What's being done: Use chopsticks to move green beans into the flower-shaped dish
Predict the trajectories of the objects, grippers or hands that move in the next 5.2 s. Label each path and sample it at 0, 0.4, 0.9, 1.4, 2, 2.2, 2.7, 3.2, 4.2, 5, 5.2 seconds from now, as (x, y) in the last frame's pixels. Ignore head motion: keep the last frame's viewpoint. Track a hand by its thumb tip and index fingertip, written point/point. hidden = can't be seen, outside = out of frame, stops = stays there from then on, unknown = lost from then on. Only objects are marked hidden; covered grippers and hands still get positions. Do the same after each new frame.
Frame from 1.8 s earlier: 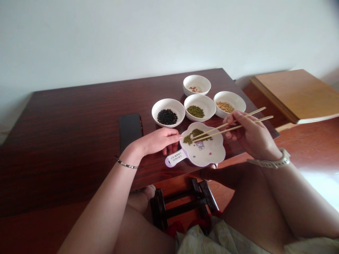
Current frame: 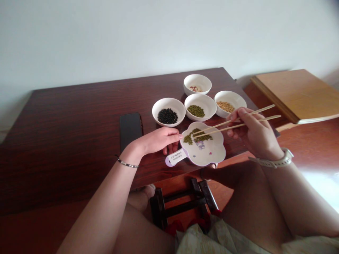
pair of wooden chopsticks: (235, 123) (236, 123) (235, 123) (235, 124) (250, 112) (243, 118) (238, 123) stops
right hand: (233, 107)/(232, 121) (233, 107)/(232, 122) (231, 108)/(232, 121) (231, 108)/(232, 121) (255, 98)/(255, 111) (245, 103)/(244, 115) (235, 107)/(234, 120) (239, 105)/(238, 119) (238, 106)/(237, 119) (235, 107)/(234, 121) (238, 105)/(237, 119)

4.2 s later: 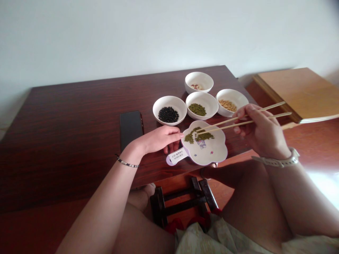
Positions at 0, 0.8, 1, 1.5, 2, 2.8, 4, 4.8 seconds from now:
pair of wooden chopsticks: (243, 121) (240, 121) (242, 120) (244, 117) (238, 122) (253, 110) (235, 124) (238, 123)
right hand: (241, 104)/(239, 118) (238, 105)/(237, 119) (241, 104)/(240, 118) (247, 101)/(246, 114) (236, 105)/(236, 119) (264, 93)/(261, 108) (231, 107)/(233, 122) (233, 107)/(236, 121)

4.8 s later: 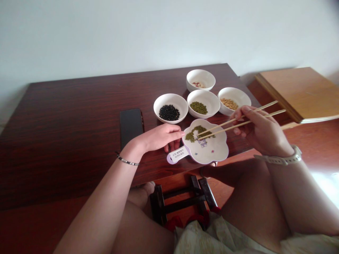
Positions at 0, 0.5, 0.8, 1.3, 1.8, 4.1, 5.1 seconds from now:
pair of wooden chopsticks: (240, 122) (240, 121) (242, 121) (242, 121) (240, 121) hidden (247, 125)

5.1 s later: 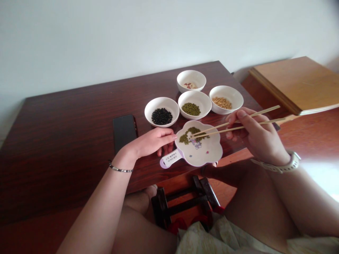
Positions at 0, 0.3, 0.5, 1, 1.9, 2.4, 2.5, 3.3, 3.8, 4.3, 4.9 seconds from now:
pair of wooden chopsticks: (237, 124) (241, 123) (243, 122) (242, 123) (246, 120) (239, 122) (239, 122) (259, 108) (240, 121) (237, 123) (238, 120)
right hand: (232, 109)/(231, 126) (235, 107)/(235, 123) (238, 105)/(237, 122) (234, 107)/(234, 124) (243, 102)/(240, 117) (231, 106)/(230, 122) (232, 106)/(231, 122) (262, 93)/(258, 106) (231, 106)/(230, 123) (231, 106)/(229, 123) (236, 102)/(234, 117)

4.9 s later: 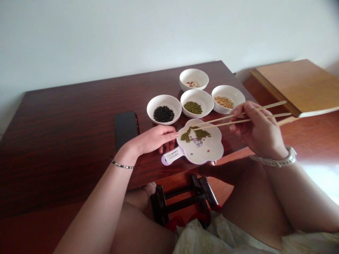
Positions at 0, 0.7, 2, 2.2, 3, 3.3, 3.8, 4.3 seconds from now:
pair of wooden chopsticks: (240, 119) (238, 120) (261, 108) (261, 110) (244, 120) stops
right hand: (239, 101)/(236, 116) (232, 103)/(232, 118) (264, 92)/(259, 109) (264, 92)/(258, 109) (238, 103)/(238, 119) (240, 102)/(240, 118) (240, 103)/(240, 120) (239, 103)/(239, 120)

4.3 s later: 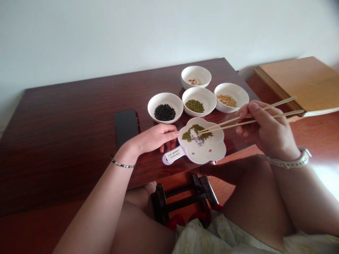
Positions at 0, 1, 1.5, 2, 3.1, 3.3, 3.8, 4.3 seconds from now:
pair of wooden chopsticks: (249, 119) (266, 108) (249, 117) (249, 117) (255, 117) (270, 110) (255, 114) (250, 118)
right hand: (242, 102)/(242, 120) (275, 91)/(265, 106) (245, 100)/(243, 116) (242, 100)/(241, 118) (250, 100)/(246, 117) (273, 90)/(264, 110) (252, 97)/(248, 113) (243, 101)/(240, 119)

